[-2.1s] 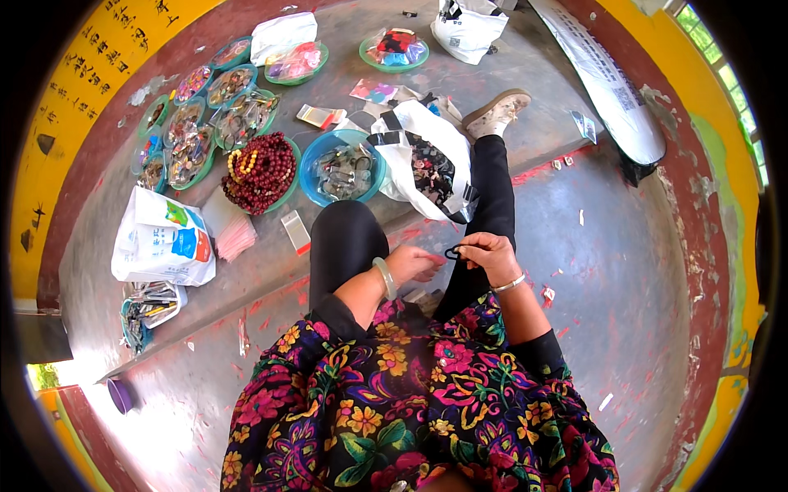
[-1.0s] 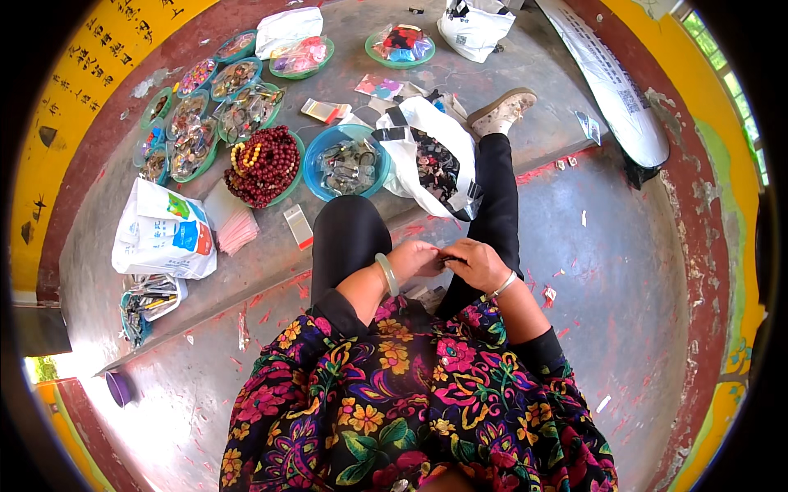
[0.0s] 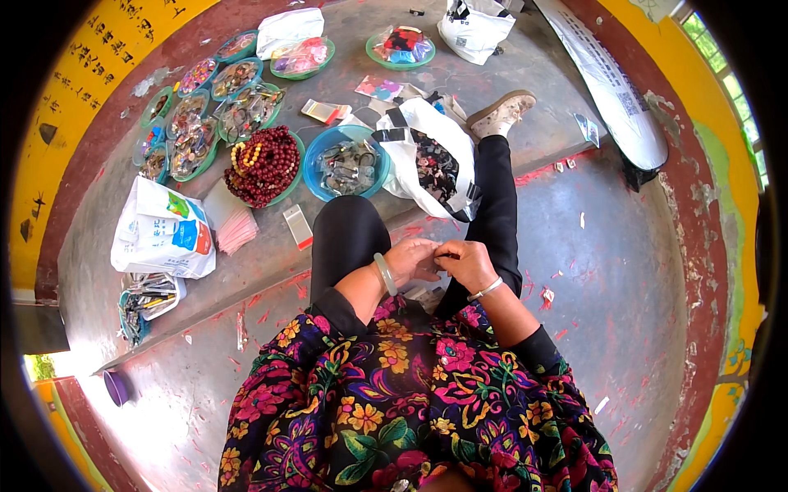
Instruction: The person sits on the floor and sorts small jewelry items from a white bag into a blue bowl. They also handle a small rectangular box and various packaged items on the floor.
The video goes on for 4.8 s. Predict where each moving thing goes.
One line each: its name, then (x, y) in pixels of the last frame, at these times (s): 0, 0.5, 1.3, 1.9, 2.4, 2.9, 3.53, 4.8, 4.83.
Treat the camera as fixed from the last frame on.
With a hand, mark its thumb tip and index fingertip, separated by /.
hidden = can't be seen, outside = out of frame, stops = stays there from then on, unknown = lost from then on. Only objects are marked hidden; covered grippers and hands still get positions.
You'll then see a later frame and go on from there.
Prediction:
small clear plastic packaging bag: (432, 262) (435, 245) stops
left hand: (434, 244)/(446, 251) (431, 236)/(445, 241) (431, 237)/(446, 242) (427, 231)/(443, 231) (436, 245)/(441, 239) (427, 237)/(434, 235) (425, 235)/(432, 233) (433, 247)/(440, 248) (433, 247)/(441, 248)
right hand: (441, 259)/(437, 254) (457, 248)/(449, 237) (453, 254)/(441, 246) (444, 252)/(445, 245) (447, 247)/(445, 247) (447, 245)/(446, 247) (436, 262)/(433, 267) (440, 244)/(439, 240) (440, 244)/(439, 241)

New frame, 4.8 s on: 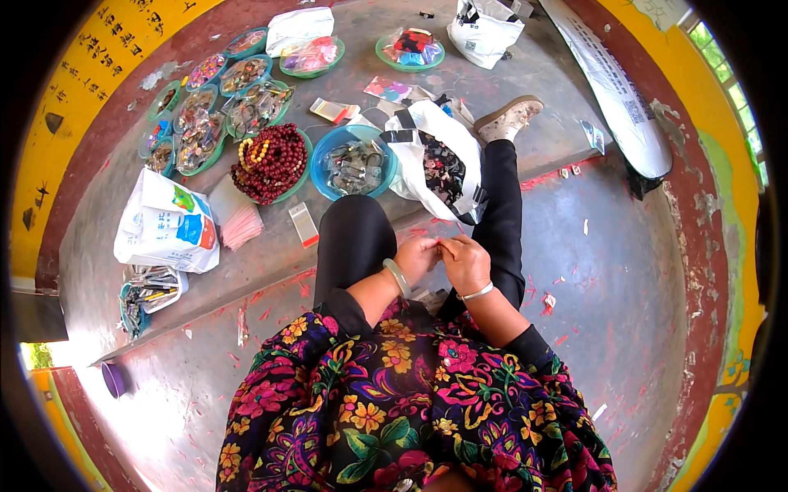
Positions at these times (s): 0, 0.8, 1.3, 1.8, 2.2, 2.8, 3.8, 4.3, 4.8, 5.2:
right hand: (446, 246)/(444, 242) (444, 253)/(448, 255) (447, 253)/(449, 253) (447, 250)/(449, 250) (447, 250)/(450, 251) (452, 247)/(451, 248) (542, 277)/(540, 277) (524, 309)/(523, 303) (546, 292)/(543, 294) (480, 243)/(479, 239)

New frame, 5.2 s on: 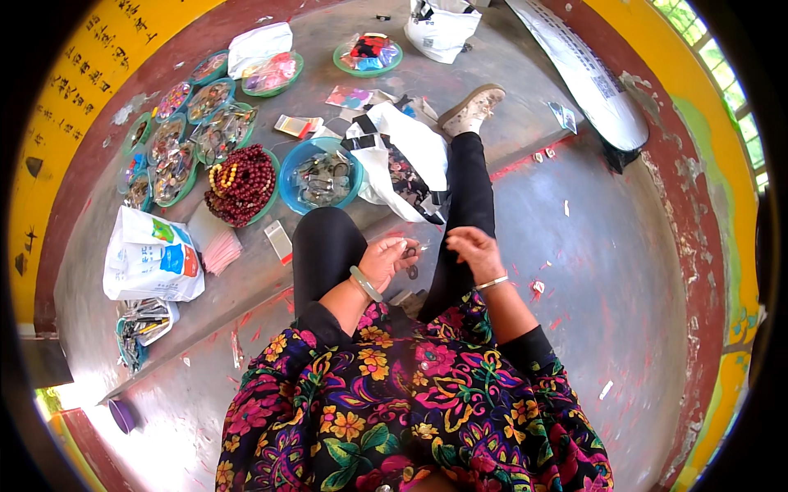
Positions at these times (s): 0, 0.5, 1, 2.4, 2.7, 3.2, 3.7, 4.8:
left hand: (403, 242)/(414, 243) (413, 248)/(421, 247) (410, 248)/(419, 250) (411, 248)/(418, 251) (412, 251)/(414, 253) (413, 253)/(415, 254) (409, 250)/(413, 251) (419, 250)/(420, 253)
right hand: (452, 239)/(451, 235) (427, 248)/(427, 246) (428, 250)/(425, 246) (431, 258)/(425, 254) (429, 259)/(422, 254) (424, 254)/(423, 257) (426, 254)/(425, 255) (434, 247)/(434, 253)

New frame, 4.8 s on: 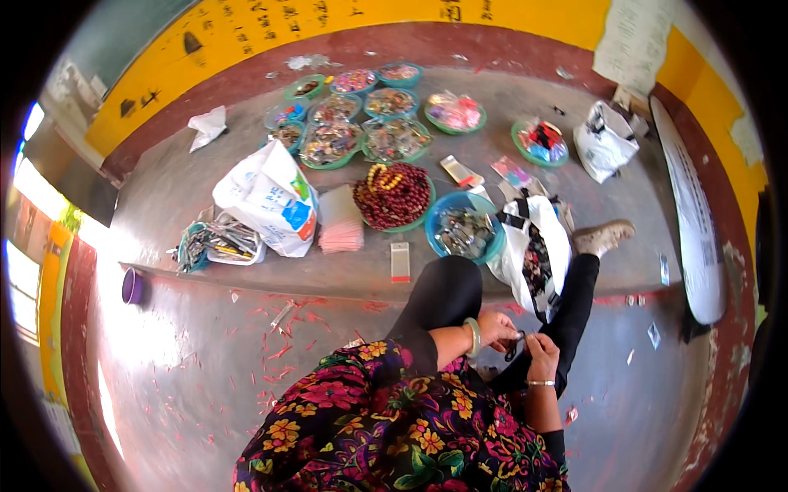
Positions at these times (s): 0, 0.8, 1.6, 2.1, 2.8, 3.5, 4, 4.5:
black looped cord jewelry piece: (515, 346) (519, 345) (518, 318) (505, 280) (523, 332) (511, 302) hidden hidden
small clear plastic packaging bag: (515, 344) (518, 343) (520, 314) (501, 280) (521, 334) (511, 304) hidden hidden
left hand: (518, 334)/(516, 336) (523, 331)/(519, 334) (517, 300)/(517, 304) (493, 266)/(495, 269) (511, 344)/(510, 346) (504, 319)/(507, 321) (432, 247)/(434, 245) (404, 267)/(400, 269)
right hand: (530, 337)/(527, 342) (531, 336)/(532, 339) (549, 334)/(543, 335) (536, 328)/(526, 330) (540, 323)/(534, 324) (553, 319)/(539, 317) (527, 339)/(520, 342) (521, 340)/(517, 343)

